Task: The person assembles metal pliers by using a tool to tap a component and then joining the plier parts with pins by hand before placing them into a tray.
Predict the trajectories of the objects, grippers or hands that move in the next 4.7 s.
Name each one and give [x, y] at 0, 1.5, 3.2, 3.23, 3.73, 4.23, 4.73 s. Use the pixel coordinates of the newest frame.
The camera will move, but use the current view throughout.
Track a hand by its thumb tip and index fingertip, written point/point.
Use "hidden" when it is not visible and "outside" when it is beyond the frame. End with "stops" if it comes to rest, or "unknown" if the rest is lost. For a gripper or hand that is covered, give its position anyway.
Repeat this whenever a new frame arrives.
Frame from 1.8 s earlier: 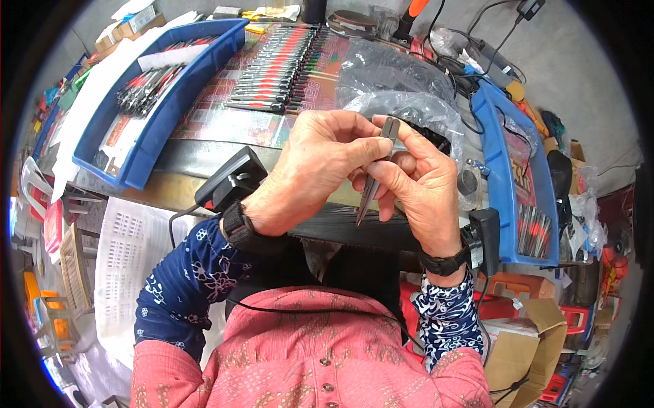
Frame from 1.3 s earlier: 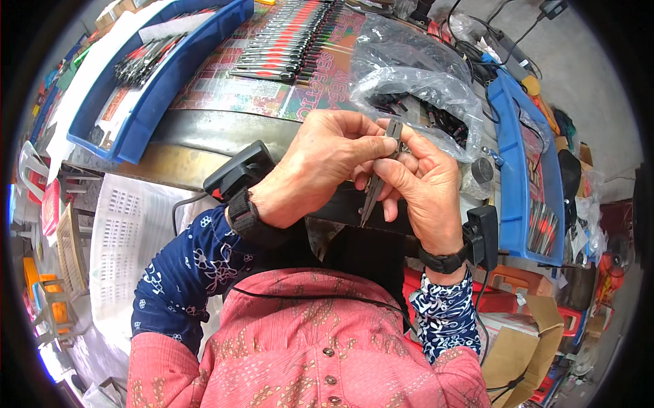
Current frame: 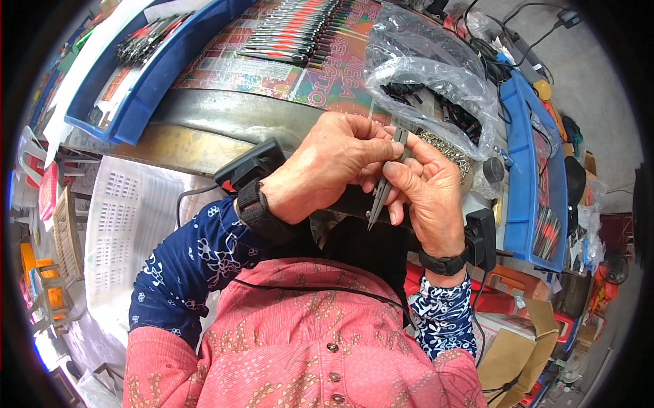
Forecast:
pair of grey and red metal plier arms: [387, 177] [370, 165] [346, 205] [346, 206] [353, 215] [352, 235] [342, 240]
black plastic hinge cap with stem: hidden hidden [408, 193] [408, 194] [401, 207] [388, 230] [371, 238]
left hand: [401, 146]/[395, 155] [378, 171]/[380, 154] [360, 213]/[364, 195] [361, 213]/[365, 197] [367, 224]/[368, 210] [369, 242]/[373, 229] [351, 248]/[362, 231]
right hand: [386, 162]/[381, 133] [401, 149]/[399, 144] [421, 196]/[418, 186] [420, 198]/[417, 189] [419, 210]/[418, 200] [404, 227]/[401, 215] [374, 248]/[372, 230]

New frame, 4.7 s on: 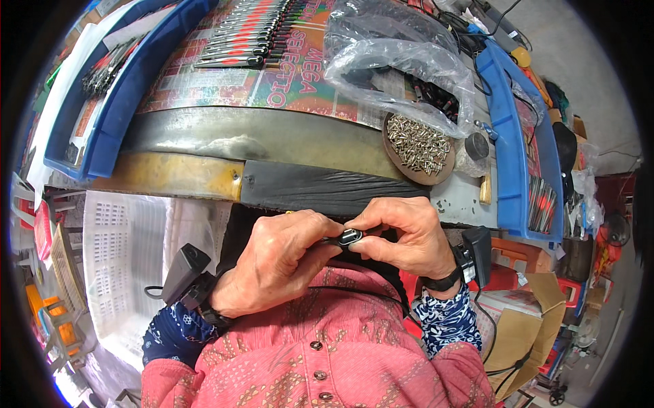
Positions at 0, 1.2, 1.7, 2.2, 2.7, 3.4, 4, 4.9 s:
pair of grey and red metal plier arms: [321, 243] [309, 239] [309, 219] [318, 212] [327, 222] [334, 233] hidden hidden
black plastic hinge cap with stem: [350, 237] [339, 233] [340, 208] [348, 202] [352, 214] [348, 228] [344, 225] [342, 221]
left hand: [332, 250]/[340, 231] [327, 245]/[324, 228] [322, 219]/[324, 202] [332, 215]/[334, 195] [336, 229]/[337, 207] [340, 242]/[337, 224] [338, 239]/[331, 227] [334, 231]/[333, 216]
right hand: [354, 247]/[351, 229] [344, 244]/[339, 223] [416, 185]/[421, 168] [412, 186]/[415, 173] [404, 190]/[411, 184] [359, 222]/[365, 212] [356, 220]/[360, 211] [352, 219]/[355, 205]

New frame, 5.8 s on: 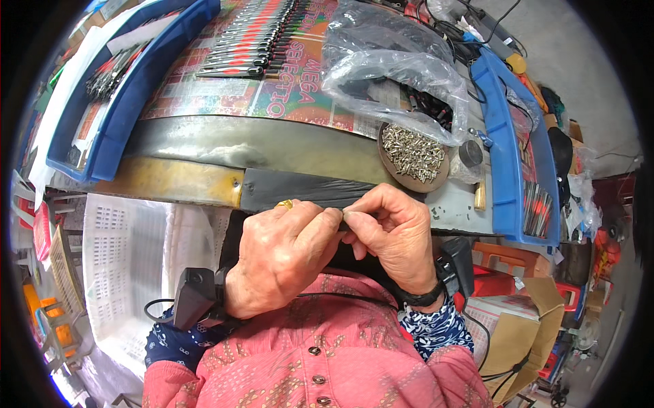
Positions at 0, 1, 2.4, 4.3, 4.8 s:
pair of grey and red metal plier arms: hidden [329, 211] [324, 227] hidden hidden
black plastic hinge cap with stem: [343, 224] [344, 206] [347, 220] [342, 210] [344, 214]
left hand: [331, 232]/[332, 225] [325, 219]/[330, 200] [333, 236]/[329, 218] [331, 223]/[323, 222] [330, 229]/[325, 222]
right hand: [346, 212]/[348, 214] [406, 191]/[411, 175] [378, 215]/[383, 209] [344, 218]/[353, 204] [344, 223]/[344, 198]

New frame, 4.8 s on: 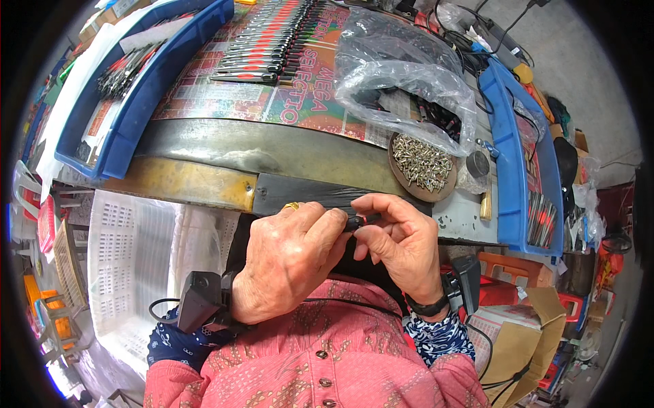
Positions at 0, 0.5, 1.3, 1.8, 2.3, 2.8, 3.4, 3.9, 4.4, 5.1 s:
pair of grey and red metal plier arms: hidden hidden hidden hidden hidden [339, 228] [333, 219] [328, 211] [327, 213] [325, 216]
black plastic hinge cap with stem: [355, 221] [353, 225] [356, 230] [355, 225] [351, 228] [355, 222] [349, 212] [347, 204] stops
left hand: [340, 236]/[336, 228] [343, 236]/[339, 230] [341, 241]/[348, 224] [341, 236]/[343, 221] [340, 238]/[345, 220] [339, 233]/[340, 223] [341, 223]/[343, 206] [336, 216]/[339, 197] stops
right hand: [355, 230]/[355, 205] [355, 217]/[354, 213] [359, 222]/[359, 220] [362, 218]/[358, 215] [355, 220]/[355, 218] [362, 211]/[354, 207] [354, 199]/[354, 201] [358, 193]/[350, 195] [347, 202]/[348, 197] [355, 197]/[347, 199]

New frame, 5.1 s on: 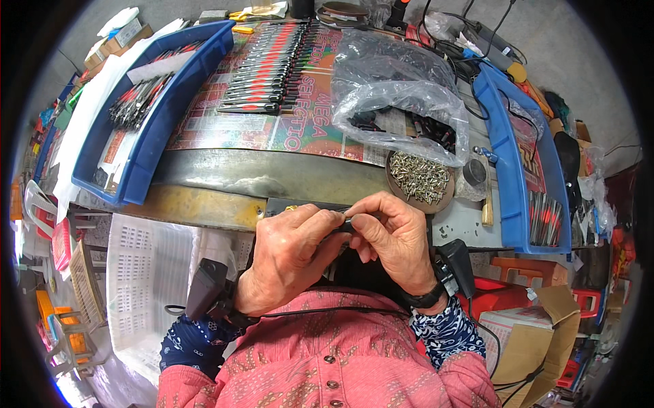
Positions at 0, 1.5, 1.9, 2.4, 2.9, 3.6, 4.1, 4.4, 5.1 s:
pair of grey and red metal plier arms: [329, 234] hidden [312, 204] [234, 124] [251, 120] [247, 119] stops
black plastic hinge cap with stem: [346, 225] [345, 232] [334, 198] [253, 115] [271, 118] stops
left hand: [339, 236]/[340, 219] [338, 242]/[340, 225] [317, 211]/[316, 193] [242, 126]/[244, 112] [256, 124]/[261, 110] [253, 116]/[259, 105] [166, 79]/[168, 82] [162, 80]/[164, 82] [168, 85]/[151, 93]
right hand: [354, 215]/[348, 217] [350, 222]/[348, 223] [354, 207]/[354, 187] [329, 217]/[327, 206] [330, 220]/[327, 210] [336, 224]/[335, 214] [343, 213]/[343, 200] [355, 212]/[358, 200] [387, 214]/[393, 200]

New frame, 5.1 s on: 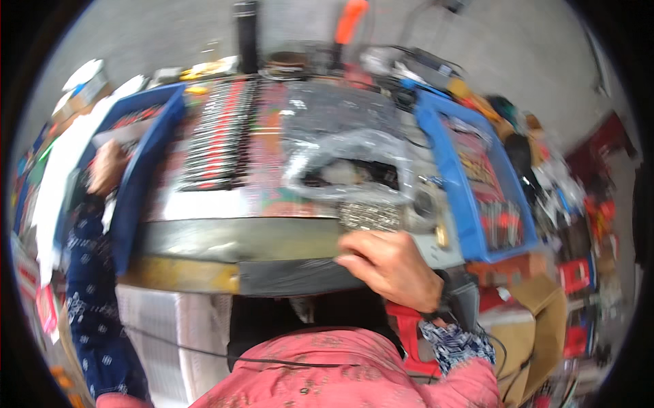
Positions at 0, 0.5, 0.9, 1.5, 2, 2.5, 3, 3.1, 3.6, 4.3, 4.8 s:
single grey and red metal plier arm: hidden [111, 143] [109, 149] [173, 185] [219, 214] [293, 268] [310, 294] [310, 294] [314, 297] stops
single grey and red metal plier arm: hidden hidden hidden hidden [496, 202] [406, 251] [330, 294] [328, 294] stops
left hand: [131, 150]/[117, 158] [103, 153]/[102, 154] [106, 137]/[110, 126] [173, 174]/[175, 159] [219, 213]/[220, 209] [294, 268]/[296, 249] [315, 291]/[314, 278] [315, 292]/[315, 279] stops
right hand: [344, 261]/[347, 247] [472, 188]/[472, 188] [491, 202]/[490, 193] [490, 207]/[495, 201] [492, 210]/[498, 211] [393, 258]/[397, 242] [322, 303]/[316, 256] [318, 303]/[313, 257] [311, 303]/[307, 260] stops

